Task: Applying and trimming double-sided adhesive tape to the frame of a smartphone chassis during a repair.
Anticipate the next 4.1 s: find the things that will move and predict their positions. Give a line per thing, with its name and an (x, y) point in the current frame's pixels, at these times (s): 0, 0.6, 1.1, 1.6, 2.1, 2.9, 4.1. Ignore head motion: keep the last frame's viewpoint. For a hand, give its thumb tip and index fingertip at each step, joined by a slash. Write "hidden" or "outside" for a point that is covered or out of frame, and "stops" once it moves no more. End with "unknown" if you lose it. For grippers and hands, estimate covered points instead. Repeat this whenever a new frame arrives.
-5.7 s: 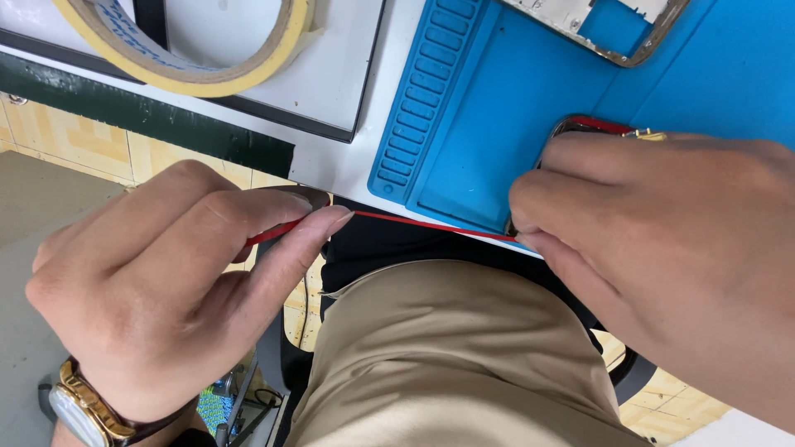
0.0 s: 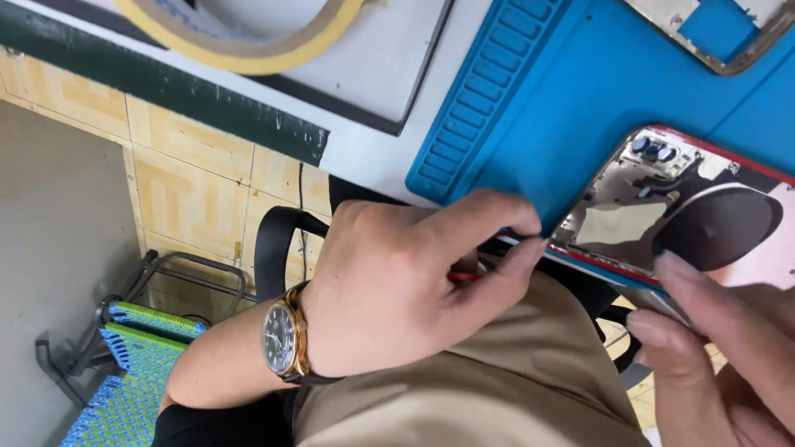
roll of thin red double-sided tape: (470, 269) hidden hidden hidden hidden hidden (440, 264)
small metal razor blade: (658, 304) (570, 259) (570, 255) (562, 252) (566, 254) (572, 258) hidden
left hand: (532, 244)/(527, 235) (523, 233)/(520, 213) (521, 222)/(509, 218) (526, 218)/(509, 214) (525, 219)/(508, 215) (525, 217)/(508, 212) (517, 307)/(554, 285)
right hand: (649, 321)/(649, 259) (579, 267)/(590, 254) (577, 262)/(588, 248) (577, 265)/(579, 246) (575, 271)/(573, 251) (618, 295)/(592, 253) (756, 348)/(732, 351)

